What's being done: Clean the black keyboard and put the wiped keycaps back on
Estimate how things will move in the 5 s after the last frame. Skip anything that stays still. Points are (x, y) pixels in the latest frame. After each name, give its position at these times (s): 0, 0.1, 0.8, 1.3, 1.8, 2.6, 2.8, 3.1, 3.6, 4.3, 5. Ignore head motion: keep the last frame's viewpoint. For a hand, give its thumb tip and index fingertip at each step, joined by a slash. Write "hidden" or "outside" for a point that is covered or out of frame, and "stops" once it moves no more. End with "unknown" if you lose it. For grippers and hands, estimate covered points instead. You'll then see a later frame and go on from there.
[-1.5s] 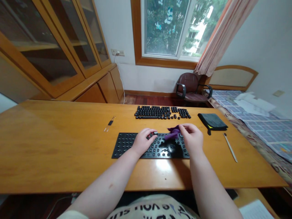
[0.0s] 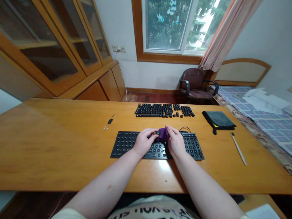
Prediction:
purple cloth: (163, 134) (163, 134) (160, 141) (159, 137) (159, 140) (157, 141) (157, 141) (158, 136) (154, 131) (155, 129) (178, 127)
black keycap: (157, 133) (158, 133) hidden hidden (158, 133) (158, 134) (157, 135) (156, 131) hidden hidden (146, 126)
left hand: (157, 135)/(158, 131) (157, 136)/(158, 131) (158, 138)/(156, 135) (157, 136)/(156, 129) (158, 135)/(158, 131) (159, 139)/(155, 135) (159, 139)/(156, 135) (156, 134)/(155, 131) (157, 137)/(158, 133) (157, 137)/(159, 132) (146, 129)/(146, 123)
right hand: (167, 128)/(164, 128) (165, 129)/(163, 127) (161, 132)/(159, 132) (164, 129)/(162, 128) (161, 132)/(160, 131) (159, 135)/(157, 132) (159, 135)/(157, 133) (162, 131)/(159, 129) (157, 135)/(157, 130) (158, 135)/(159, 130) (183, 126)/(184, 122)

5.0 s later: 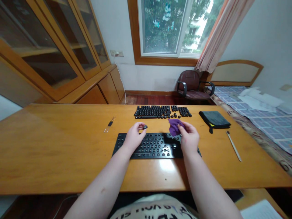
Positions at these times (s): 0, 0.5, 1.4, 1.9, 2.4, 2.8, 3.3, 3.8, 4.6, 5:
black keyboard base: (156, 146) (156, 146) (156, 146) (156, 151) (157, 152) (160, 158) (160, 158) (159, 157) stops
purple cloth: (175, 127) (217, 143) (219, 148) stops
gray and yellow cloth: (214, 119) (214, 119) (228, 120) (176, 141) (177, 152) (180, 165) (171, 152) (145, 151) (187, 157) (182, 162)
black keycap: (145, 127) (130, 127) stops
left hand: (145, 130)/(145, 124) (129, 129)/(131, 126) (123, 141)/(119, 134) (119, 141)/(119, 138) (120, 142)/(121, 139) stops
right hand: (180, 126)/(181, 122) (211, 140)/(212, 141) (229, 119)/(235, 118) (179, 145)/(177, 133) (175, 159)/(172, 152) (183, 173)/(179, 173) (163, 156)/(165, 148) (137, 157)/(138, 147) (197, 166)/(189, 152) (190, 172)/(180, 161)

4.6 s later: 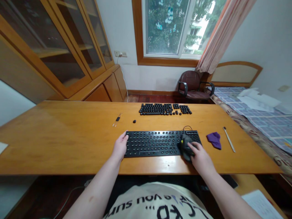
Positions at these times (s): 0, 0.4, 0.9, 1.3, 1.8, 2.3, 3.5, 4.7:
black keyboard base: (163, 144) (163, 145) (163, 143) (163, 144) (164, 144) (163, 144) (163, 143) (162, 135)
gray and yellow cloth: (186, 147) (182, 151) (191, 146) (169, 143) (134, 160) hidden (208, 121) (208, 121)
left hand: (128, 135)/(128, 131) (128, 135)/(128, 131) (127, 135)/(128, 131) (127, 135)/(128, 131) (128, 135)/(128, 131) (128, 135)/(128, 131) (129, 135)/(128, 132) (130, 124)/(130, 125)
right hand: (195, 155)/(188, 144) (189, 160)/(180, 150) (192, 158)/(187, 149) (174, 153)/(167, 144) (142, 168)/(132, 168) unknown

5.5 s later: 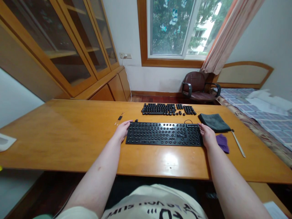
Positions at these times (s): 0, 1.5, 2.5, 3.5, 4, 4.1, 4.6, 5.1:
black keycap: (136, 120) (134, 119) (128, 139) (127, 138) (128, 138) (128, 137) hidden hidden
left hand: (131, 122)/(133, 121) (136, 121)/(136, 120) (127, 140)/(128, 137) (127, 141)/(129, 136) (128, 140)/(127, 138) (129, 139)/(128, 137) (135, 128)/(134, 127) (143, 114)/(144, 112)

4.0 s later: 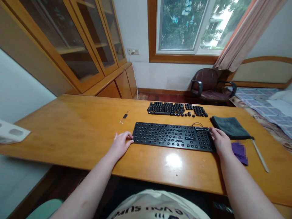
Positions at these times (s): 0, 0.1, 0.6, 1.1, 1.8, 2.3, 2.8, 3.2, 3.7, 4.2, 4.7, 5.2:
purple cloth: (240, 153) (240, 153) (240, 153) (235, 148) (187, 121) (172, 126) (168, 128) (169, 131) stops
black keycap: hidden hidden hidden (148, 112) (163, 122) (166, 125) hidden hidden hidden (167, 127) stops
left hand: (133, 140)/(131, 138) (134, 139)/(132, 137) (140, 129)/(139, 127) (149, 114)/(149, 112) (163, 125)/(165, 121) (165, 128)/(165, 125) (164, 130)/(166, 127) (164, 130)/(168, 127) (165, 129)/(168, 126) stops

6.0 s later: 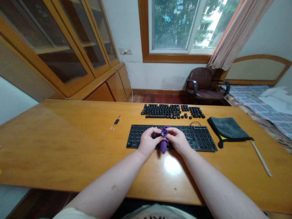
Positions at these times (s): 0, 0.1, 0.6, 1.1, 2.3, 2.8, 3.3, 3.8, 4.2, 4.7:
purple cloth: (164, 141) (165, 143) (165, 143) (167, 140) (166, 141) (167, 141) (168, 141) (170, 135) stops
black keycap: (163, 134) (164, 134) (164, 134) (164, 132) (163, 132) (163, 131) (163, 133) (141, 129) (133, 139) (133, 144)
left hand: (164, 138)/(160, 134) (164, 138)/(160, 135) (163, 138)/(161, 135) (163, 136)/(163, 132) (163, 135)/(162, 129) (163, 134)/(164, 128) (165, 137)/(165, 130) (139, 130)/(142, 127) (132, 141)/(134, 137) (133, 145)/(136, 142)
right hand: (165, 136)/(165, 132) (165, 137)/(164, 132) (165, 137)/(165, 135) (167, 131)/(167, 130) (165, 134)/(164, 132) (166, 134)/(166, 131) (166, 134)/(166, 132) (170, 130)/(171, 129) stops

